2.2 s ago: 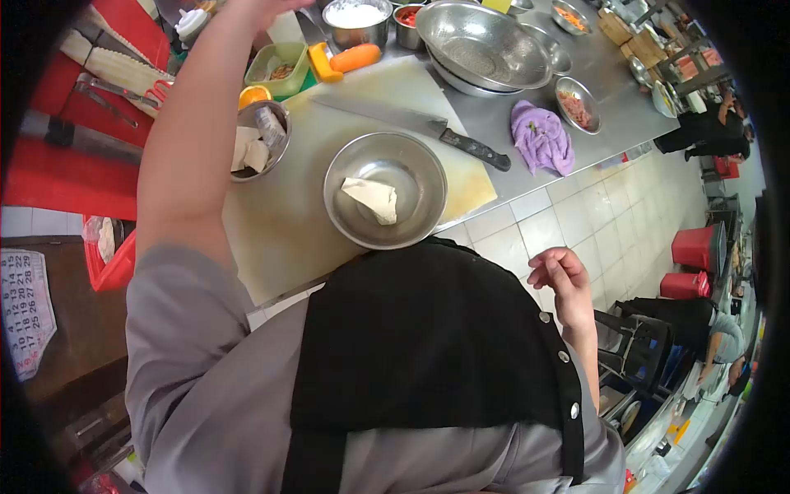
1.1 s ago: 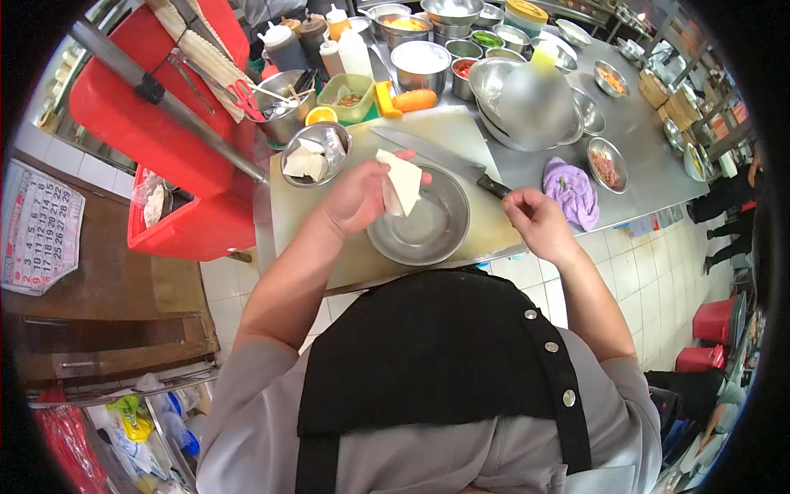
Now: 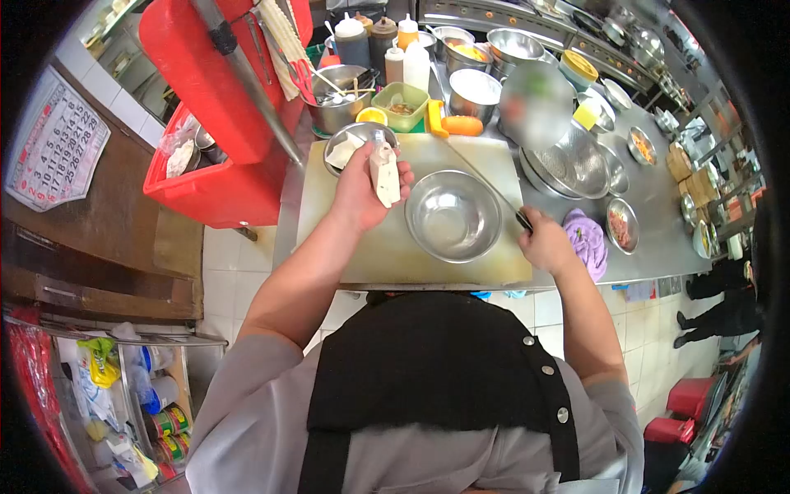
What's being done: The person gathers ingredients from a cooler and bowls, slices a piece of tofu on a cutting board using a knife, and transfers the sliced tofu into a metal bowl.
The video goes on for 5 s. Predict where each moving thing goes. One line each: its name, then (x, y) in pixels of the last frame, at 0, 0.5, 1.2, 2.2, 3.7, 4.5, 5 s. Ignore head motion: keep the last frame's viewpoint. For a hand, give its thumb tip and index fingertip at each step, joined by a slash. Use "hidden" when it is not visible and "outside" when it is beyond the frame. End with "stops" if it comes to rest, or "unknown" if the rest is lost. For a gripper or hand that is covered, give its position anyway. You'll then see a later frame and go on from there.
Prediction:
white tofu piece: (385, 174) (402, 166) (438, 194) (351, 205) (390, 236) (419, 199) (419, 196)
long black-handled knife: (494, 190) (504, 195) (508, 192) (508, 192) (512, 201) (471, 234) (465, 236)
medium steel bowl: (453, 216) (453, 216) (453, 216) (532, 160) (462, 161) stops
left hand: (368, 145)/(395, 152) (382, 137)/(409, 148) (428, 162)/(440, 176) (337, 174)/(359, 187) (379, 212)/(394, 216) (404, 190)/(416, 187) (407, 187)/(418, 185)
right hand: (526, 233)/(526, 211) (536, 251)/(540, 230) (449, 194)/(451, 188) (567, 186)/(560, 187) (532, 236)/(531, 211) (514, 295)/(516, 277) (511, 294)/(515, 281)

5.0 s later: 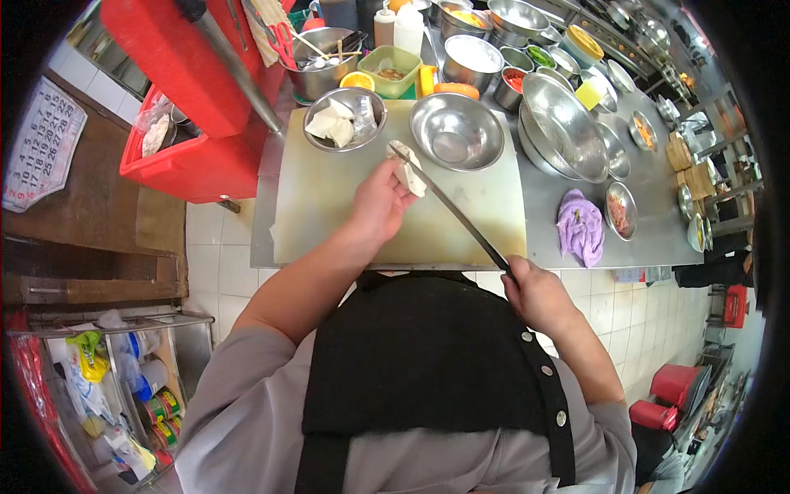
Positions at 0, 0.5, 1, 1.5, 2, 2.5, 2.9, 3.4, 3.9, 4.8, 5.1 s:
white tofu piece: (409, 169) (417, 172) (424, 185) (429, 184) (422, 191) (436, 208) (436, 207) (436, 209) (437, 209) (435, 199) (435, 201)
long black-handled knife: (459, 216) (471, 246) (502, 255) (509, 270) (511, 270) (493, 240) (490, 240) (484, 241) (481, 239) (478, 242) (484, 244)
white tofu wedge: hidden (400, 199) (358, 103) (361, 115) stops
left hand: (395, 159)/(407, 156) (388, 176)/(404, 177) (366, 109)/(356, 90) (415, 177)/(422, 163) (407, 192)/(413, 174) (419, 205)/(428, 187) (418, 210)/(424, 184) (426, 200)/(420, 189) stops
right hand: (506, 280)/(511, 266) (503, 288)/(504, 297) (531, 304)/(531, 309) (529, 316)/(527, 320) (528, 315)/(524, 312) (525, 298)/(526, 292) (524, 299)/(525, 290) (524, 300)/(525, 290) (525, 297)/(527, 287) (515, 292)/(518, 282) (527, 306)/(531, 299)

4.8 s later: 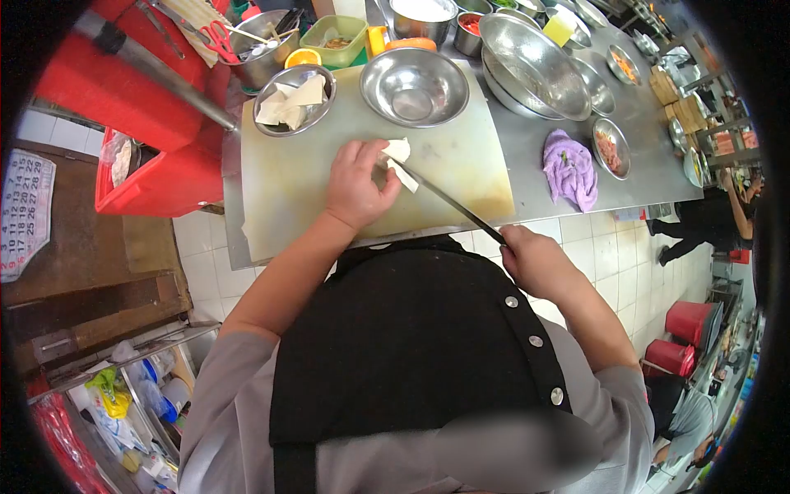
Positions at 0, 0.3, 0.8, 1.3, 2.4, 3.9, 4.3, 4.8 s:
right hand: (506, 251)/(508, 240) (520, 266)/(524, 257) (518, 261)/(523, 254) (501, 255)/(505, 246) (511, 240)/(512, 232) (512, 252)/(515, 243) (499, 254)/(501, 243) (503, 235)/(504, 228)

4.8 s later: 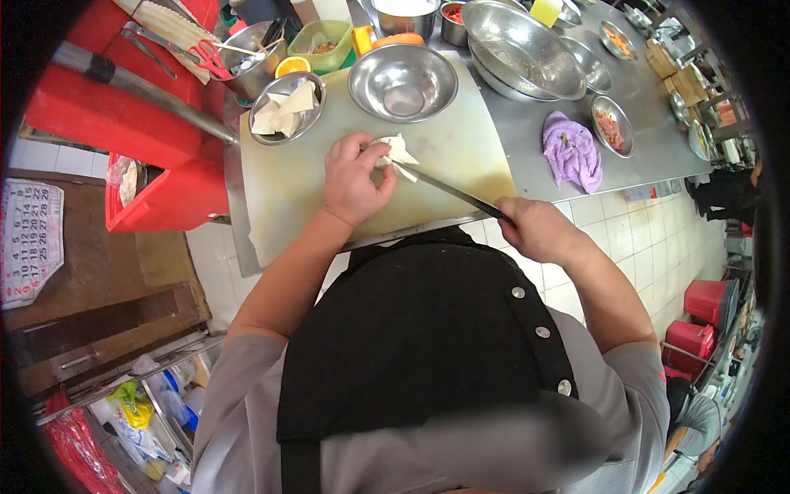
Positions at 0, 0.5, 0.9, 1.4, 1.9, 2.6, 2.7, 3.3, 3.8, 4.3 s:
long black-handled knife: (457, 193) (461, 188) (463, 194) (458, 189) (439, 179) (431, 181) (431, 183) (437, 178) (435, 178) (460, 162)
left hand: (386, 168)/(384, 152) (393, 169)/(393, 153) (389, 179)/(386, 162) (380, 171)/(372, 151) (367, 167)/(356, 158) (367, 168)/(360, 159) (368, 169)/(361, 160) (377, 170)/(374, 148) (373, 169)/(362, 150) (370, 156)/(355, 128)
right hand: (505, 224)/(505, 216) (507, 217)/(506, 207) (503, 222)/(501, 219) (506, 219)/(500, 207) (510, 213)/(505, 201) (511, 215)/(509, 205) (507, 215)/(505, 205) (502, 202)/(501, 196) (506, 206)/(503, 194) (531, 209)/(526, 194)

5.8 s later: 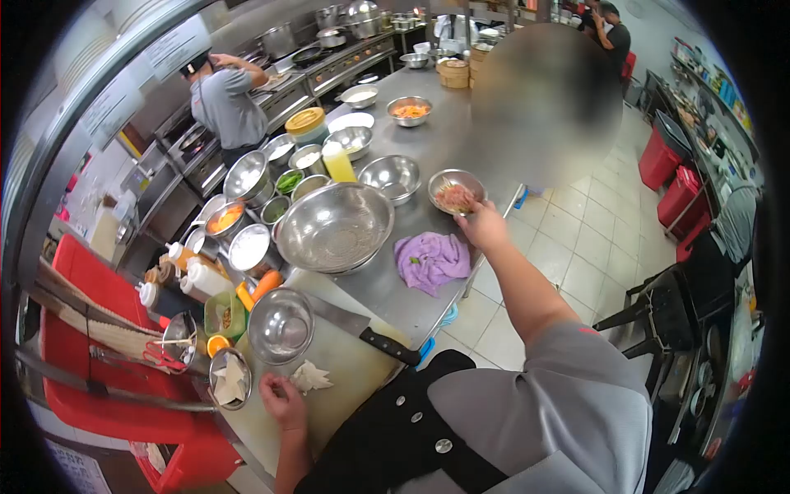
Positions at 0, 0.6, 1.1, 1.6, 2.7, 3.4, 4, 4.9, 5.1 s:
long black-handled knife: (355, 325) (355, 325) (314, 367) (333, 396) (304, 411) (311, 412) (302, 418) stops
small steel bowl of pink meat: (457, 193) (439, 155) stops
left hand: (281, 378)/(272, 375) (285, 376)/(275, 366) (300, 375)/(292, 365) (300, 381)/(290, 377) (300, 382)/(294, 379) (304, 386)/(294, 381) (302, 388)/(293, 382) (300, 388)/(289, 385) (300, 391)/(288, 387)
right hand: (457, 219)/(466, 201) (360, 359)/(350, 349) (376, 339)/(358, 321) (423, 371)/(409, 359) (398, 377)/(392, 367) (405, 380)/(397, 372) (396, 383)/(391, 373) (389, 385)/(386, 377) (399, 385)/(395, 376)

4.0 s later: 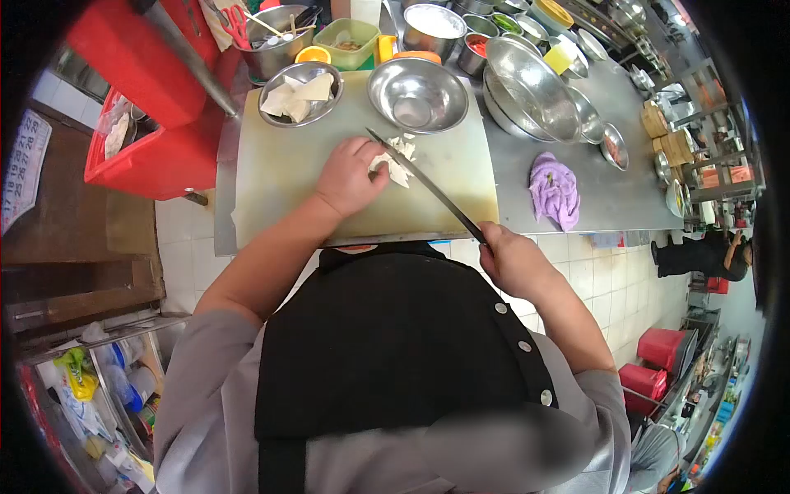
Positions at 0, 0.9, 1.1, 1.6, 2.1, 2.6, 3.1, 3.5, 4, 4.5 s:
long black-handled knife: (439, 195) (449, 197) (442, 202) (434, 203) (429, 202) (421, 199) (422, 199) (420, 199) (446, 204) (508, 207)
left hand: (382, 165)/(380, 152) (381, 164)/(375, 150) (376, 166)/(371, 152) (375, 168)/(371, 155) (375, 167)/(372, 154) (369, 167)/(366, 159) (362, 169)/(358, 163) (358, 170)/(354, 164) (367, 168)/(367, 152) (402, 170)/(412, 159)
right hand: (484, 248)/(485, 235) (479, 244)/(479, 234) (487, 252)/(488, 242) (473, 250)/(474, 238) (466, 247)/(467, 236) (467, 242)/(469, 233) (471, 241)/(472, 232) (471, 242)/(473, 232) (484, 238)/(483, 224) (538, 244)/(540, 225)

